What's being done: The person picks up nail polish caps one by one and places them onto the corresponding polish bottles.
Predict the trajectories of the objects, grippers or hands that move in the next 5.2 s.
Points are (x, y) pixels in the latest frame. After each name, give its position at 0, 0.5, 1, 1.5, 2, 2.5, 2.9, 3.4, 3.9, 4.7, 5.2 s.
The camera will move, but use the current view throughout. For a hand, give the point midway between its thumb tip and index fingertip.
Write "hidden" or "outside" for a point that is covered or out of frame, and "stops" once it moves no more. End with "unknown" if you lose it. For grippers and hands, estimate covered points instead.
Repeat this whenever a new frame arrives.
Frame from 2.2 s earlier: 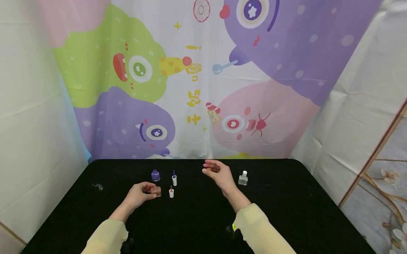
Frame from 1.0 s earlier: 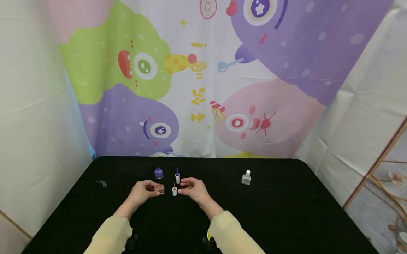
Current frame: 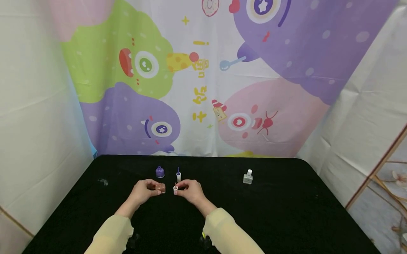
pinkish-brown nail polish bottle: (161, 188) (161, 188) (163, 186) (166, 183) (169, 178) (173, 170) (178, 165) (187, 164) (199, 168) (211, 174) (213, 178)
white cap with pinkish-brown brush: (176, 190) (176, 190) (181, 187) (188, 181) (197, 174) (203, 168) (212, 163) (228, 156) (236, 155) (234, 158) (233, 165)
left hand: (160, 186) (161, 185) (162, 183) (166, 180) (169, 175) (173, 168) (178, 162) (186, 161) (197, 165) (209, 171) (211, 174)
right hand: (175, 186) (175, 186) (181, 182) (187, 177) (195, 170) (201, 164) (210, 159) (224, 152) (233, 150) (230, 154) (229, 162)

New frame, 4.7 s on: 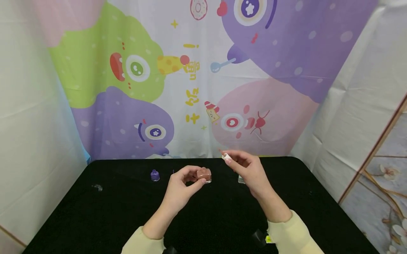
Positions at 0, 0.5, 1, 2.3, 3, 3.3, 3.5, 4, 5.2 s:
pinkish-brown nail polish bottle: (204, 175) (207, 179) (208, 182) (211, 185) (211, 186) (212, 186) (213, 187) stops
white cap with pinkish-brown brush: (227, 158) (226, 165) (227, 167) (226, 171) (225, 172) (223, 173) (221, 173) (218, 175) (216, 176)
left hand: (203, 172) (205, 175) (206, 178) (208, 182) (209, 182) stops
right hand: (223, 155) (222, 162) (221, 164) (220, 169) (219, 170) (218, 171) (216, 171) (213, 173) (212, 176)

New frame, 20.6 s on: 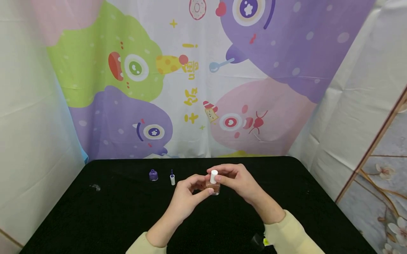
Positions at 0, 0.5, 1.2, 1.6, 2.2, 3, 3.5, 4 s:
pinkish-brown nail polish bottle: (214, 188) (213, 187) (213, 186) (212, 184) (213, 184) (220, 175) (230, 170) (238, 168)
white cap with pinkish-brown brush: (214, 176) (213, 176) (213, 175) (212, 174) (213, 174) (223, 165) (232, 160) (240, 159)
left hand: (210, 182) (210, 183) (210, 182) (209, 181) (210, 180) (202, 170) (184, 164) (165, 158)
right hand: (209, 172) (209, 172) (208, 172) (208, 171) (208, 169) (217, 162) (226, 158) (235, 156)

